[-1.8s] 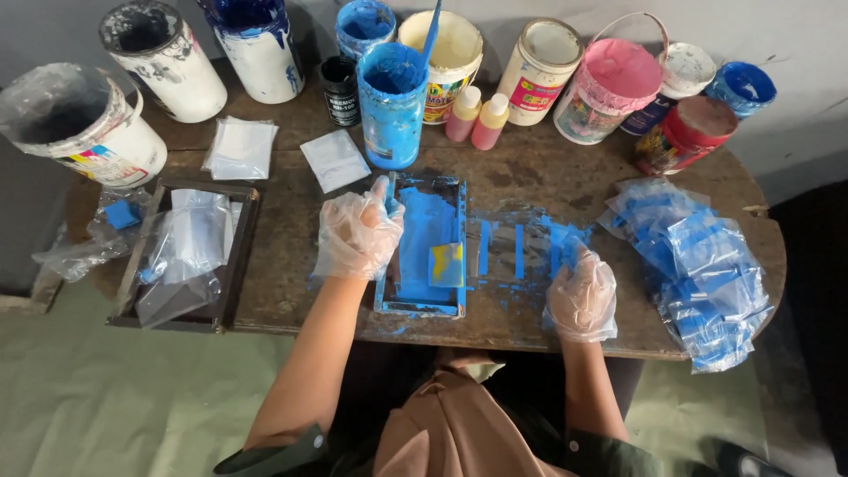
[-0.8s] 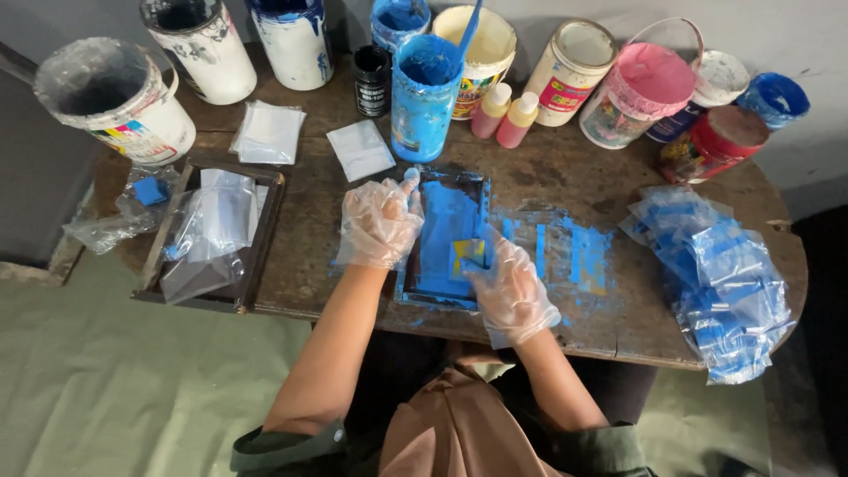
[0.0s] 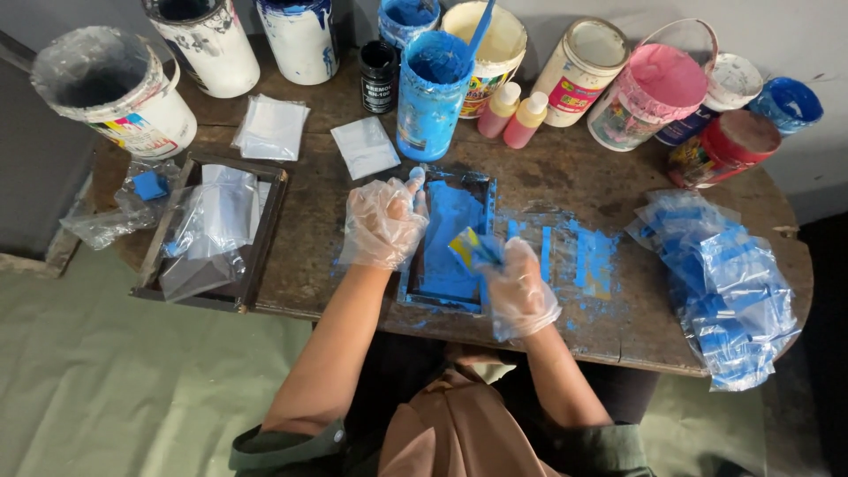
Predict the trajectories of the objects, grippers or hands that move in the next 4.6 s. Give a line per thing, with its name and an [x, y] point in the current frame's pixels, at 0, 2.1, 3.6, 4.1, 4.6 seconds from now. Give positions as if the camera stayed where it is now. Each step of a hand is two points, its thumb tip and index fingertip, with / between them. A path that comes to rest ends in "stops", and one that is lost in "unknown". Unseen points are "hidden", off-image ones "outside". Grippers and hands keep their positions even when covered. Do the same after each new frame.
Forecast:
small yellow squeegee: [470, 249] [452, 272] [447, 217] [445, 240] [440, 275]
left hand: [429, 191]/[407, 204] [433, 190]/[408, 203] [394, 218]/[376, 219] [425, 194]/[406, 209] [423, 194]/[402, 211]
right hand: [461, 264]/[478, 252] [489, 262]/[482, 244] [492, 217]/[498, 227] [483, 246]/[478, 253] [469, 282]/[461, 283]

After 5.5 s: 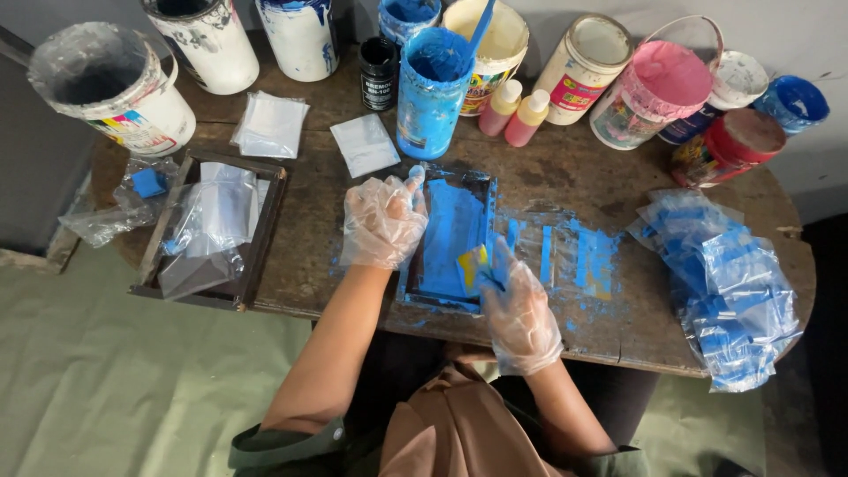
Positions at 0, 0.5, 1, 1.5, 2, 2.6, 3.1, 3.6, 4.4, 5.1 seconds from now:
blue-stained screen printing frame: [449, 240] [451, 242] [449, 244] [446, 244] [443, 242] [411, 234] [291, 241] [289, 244] [294, 255] [294, 255]
small yellow squeegee: [474, 268] [315, 294] stops
left hand: [427, 188]/[406, 203] [427, 193]/[408, 204] [427, 195]/[413, 155] [428, 214]/[410, 156] [420, 207]/[405, 158] [385, 199]/[365, 152] [260, 206]/[241, 159] [257, 213]/[233, 174] [276, 217]/[258, 193] [430, 257]/[446, 236]
right hand: [472, 288]/[479, 276] [509, 295]/[518, 280] [640, 274]/[667, 245] [627, 265]/[645, 240] [610, 261]/[632, 245] [606, 264]/[626, 246] [598, 261]/[624, 252] [595, 255]/[625, 245] [616, 279]/[631, 251] [589, 258]/[612, 216]

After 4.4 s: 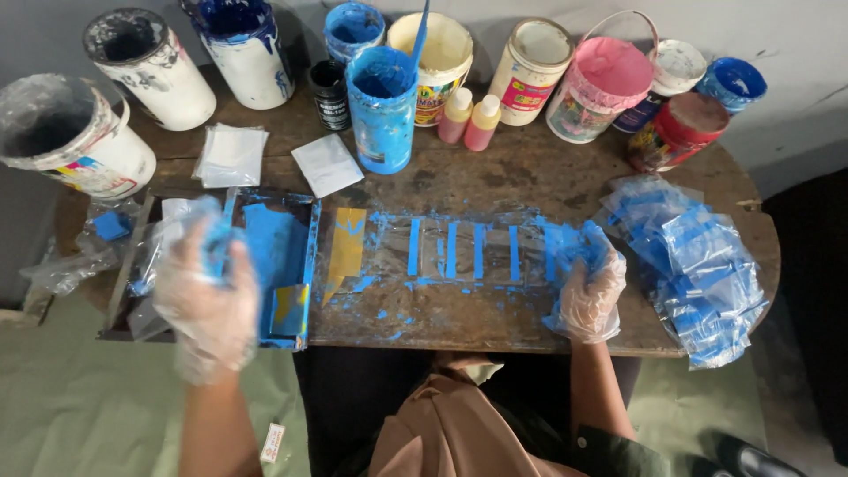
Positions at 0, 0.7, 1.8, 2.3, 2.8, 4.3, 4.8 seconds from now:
plastic strip with blue stripes: [480, 250] [485, 248] [687, 192] hidden hidden hidden hidden
left hand: [239, 232]/[217, 210] [398, 257]/[410, 233] [389, 257]/[393, 237] [400, 254]/[408, 230] [398, 254]/[405, 232] [338, 301]/[339, 276] [118, 335]/[42, 282]
right hand: [586, 260]/[596, 230] [560, 243]/[576, 199] [815, 176]/[831, 136] unknown

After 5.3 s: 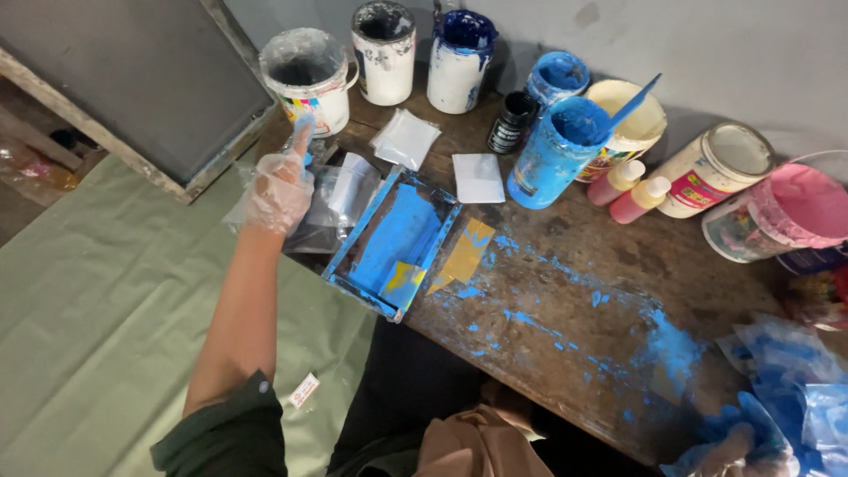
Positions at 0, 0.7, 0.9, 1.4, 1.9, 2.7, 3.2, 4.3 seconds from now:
clear plastic strip: [322, 209] [320, 204] [319, 197] [342, 143] [513, 155] [724, 315] [638, 316] [583, 304]
left hand: [314, 119]/[277, 178] [305, 121]/[265, 168] [289, 146]/[279, 121] [313, 103]/[293, 42] [500, 130]/[515, 65] [766, 278]/[813, 211] [648, 253]/[653, 200] [522, 222]/[501, 224]
right hand: [743, 424]/[742, 400] [744, 428]/[747, 408] [744, 427]/[747, 405] [753, 427]/[762, 431] [747, 417]/[747, 409] [721, 390]/[696, 349] [681, 363]/[678, 350] [655, 327]/[677, 329]

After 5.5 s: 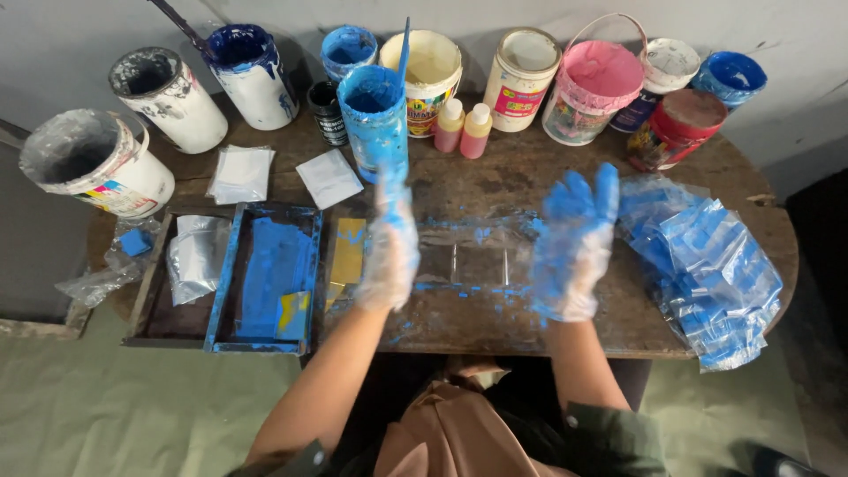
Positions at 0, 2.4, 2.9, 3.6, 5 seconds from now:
left hand: [399, 232]/[399, 208] [367, 206]/[366, 200] [262, 268]/[240, 243] [212, 284]/[194, 270] [345, 110]/[351, 140]
right hand: [583, 209]/[616, 171] [642, 236]/[645, 212] [629, 230]/[624, 213] [586, 256]/[610, 226] [615, 233]/[617, 213]

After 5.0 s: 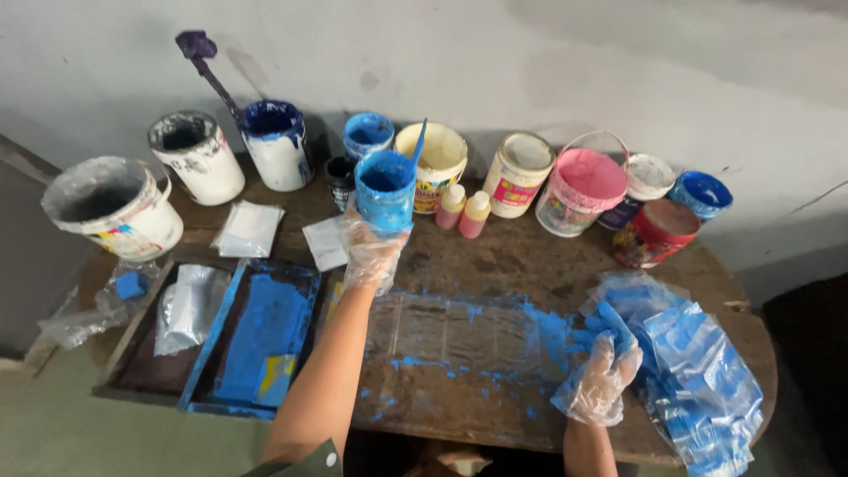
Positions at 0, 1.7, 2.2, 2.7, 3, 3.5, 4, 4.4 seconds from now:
tall blue paint container: [384, 196] [443, 272] [447, 269] [463, 276] [461, 275] [456, 279] stops
blue stirring spatula: [419, 146] [491, 287] [507, 300] [504, 292] [507, 304] [496, 302] [480, 295] [483, 309]
left hand: [363, 187]/[365, 214] [433, 259]/[436, 235] [433, 220]/[440, 226] [454, 272]/[456, 232] [438, 233]/[481, 223] [453, 224]/[441, 240] [449, 228]/[439, 245] [440, 234]/[445, 241]
right hand: [608, 330]/[610, 310] [486, 302]/[490, 287] [509, 316]/[508, 296] [499, 316]/[494, 303] [504, 316]/[497, 304] [495, 312]/[489, 304] [478, 302]/[475, 302] [485, 315]/[476, 311]

